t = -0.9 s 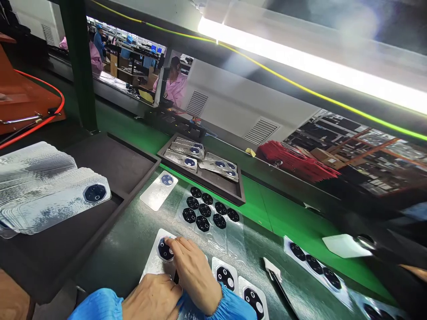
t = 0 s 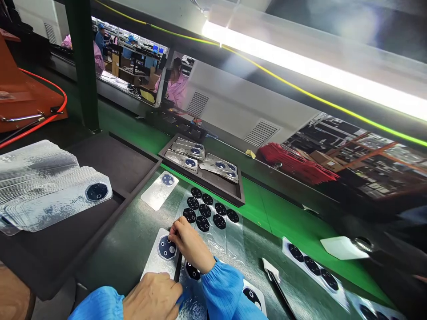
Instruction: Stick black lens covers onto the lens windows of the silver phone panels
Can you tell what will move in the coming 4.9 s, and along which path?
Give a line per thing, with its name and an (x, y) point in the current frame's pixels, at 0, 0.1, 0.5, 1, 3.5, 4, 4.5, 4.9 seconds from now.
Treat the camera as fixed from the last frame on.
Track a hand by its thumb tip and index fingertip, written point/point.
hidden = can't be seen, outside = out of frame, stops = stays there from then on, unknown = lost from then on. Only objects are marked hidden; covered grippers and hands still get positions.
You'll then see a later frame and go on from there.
small dark wad of film: hidden hidden hidden hidden hidden (319, 289) (293, 264) (303, 273)
right hand: (174, 236)/(171, 238) (173, 235)/(172, 238) (173, 236)/(169, 241) (176, 240)/(171, 248) outside (327, 296)/(311, 289) (297, 273)/(287, 263) (313, 285)/(300, 271)

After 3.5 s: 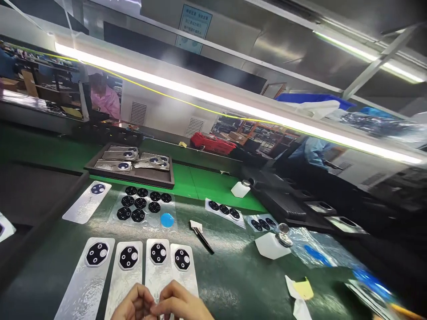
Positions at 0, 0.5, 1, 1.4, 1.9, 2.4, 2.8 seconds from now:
small dark wad of film: hidden (214, 229) (209, 221) (212, 223) stops
right hand: outside/(151, 311) (216, 231)/(211, 232) (212, 226)/(207, 222) (214, 229)/(209, 223) (191, 244)/(188, 247) (188, 243)/(190, 249) (192, 238)/(195, 247)

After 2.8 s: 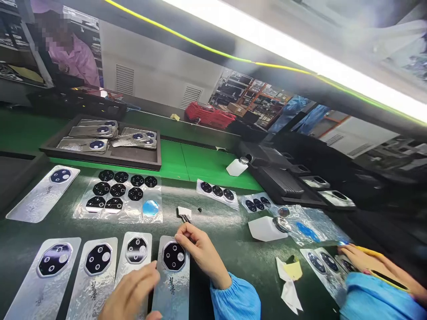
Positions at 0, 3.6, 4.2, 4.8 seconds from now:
silver phone back panel: (172, 281) hidden (144, 274) (152, 265)
black round lens cover: (151, 181) (154, 182) (174, 219) (176, 217)
right hand: (173, 234)/(178, 242) (152, 181)/(153, 178) (174, 227)/(171, 214) (179, 228)/(176, 215)

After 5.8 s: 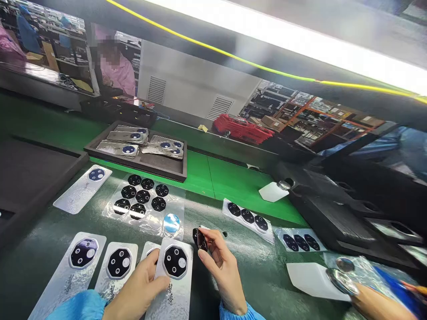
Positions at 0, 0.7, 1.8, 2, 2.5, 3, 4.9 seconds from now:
black round lens cover: (199, 239) (198, 239) (197, 240) (198, 240) (201, 242) (179, 266) (178, 266)
left hand: (175, 283)/(182, 254) (177, 278)/(183, 256) (177, 278)/(179, 245) (176, 280)/(178, 245) (172, 277)/(179, 250) (167, 274)/(169, 253) (163, 273)/(163, 250)
right hand: (200, 248)/(198, 232) (199, 247)/(198, 231) (198, 248)/(196, 233) (198, 247)/(196, 233) (201, 252)/(199, 234) (185, 280)/(178, 255) (176, 281)/(178, 255)

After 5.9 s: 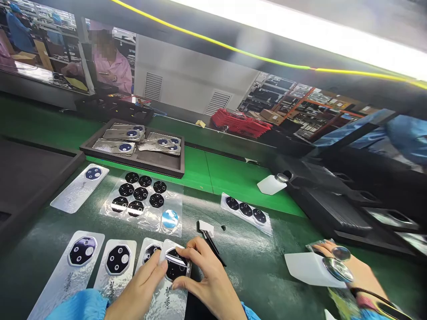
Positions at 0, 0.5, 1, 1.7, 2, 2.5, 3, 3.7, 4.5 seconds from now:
silver phone back panel: (170, 289) (168, 291) (166, 292) (164, 285) (164, 284) (164, 286) (164, 287) (164, 280) (172, 283)
black round lens cover: (175, 264) (175, 265) (173, 264) (169, 260) (168, 259) (169, 259) (169, 257) (169, 250) (170, 248)
right hand: (169, 278)/(176, 257) (167, 275)/(176, 258) (164, 277)/(175, 259) (189, 245)/(181, 237) (183, 246)/(176, 250) (182, 245)/(178, 254) (180, 248)/(178, 254) (175, 256)/(176, 253) (178, 250)/(172, 235)

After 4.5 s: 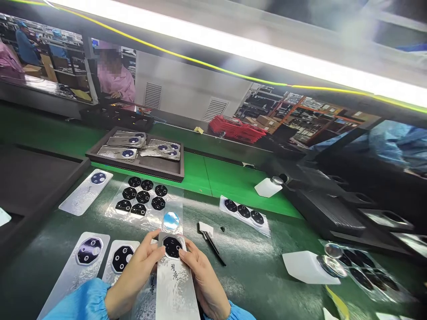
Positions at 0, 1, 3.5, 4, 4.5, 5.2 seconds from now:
silver phone back panel: (175, 280) (162, 293) hidden outside stops
silver phone back panel: (148, 300) (148, 300) (148, 300) (148, 300) (148, 300) (156, 293)
black round lens cover: (172, 247) (173, 257) hidden outside stops
black round lens cover: (158, 204) (158, 204) (158, 204) (157, 203) (156, 204) (181, 207)
left hand: (168, 244)/(165, 231) (168, 251)/(170, 239) unknown
right hand: (180, 248)/(174, 235) (182, 248)/(179, 241) (183, 243)/(181, 239) (154, 202)/(157, 196) (153, 202)/(156, 194) (177, 217)/(180, 200)

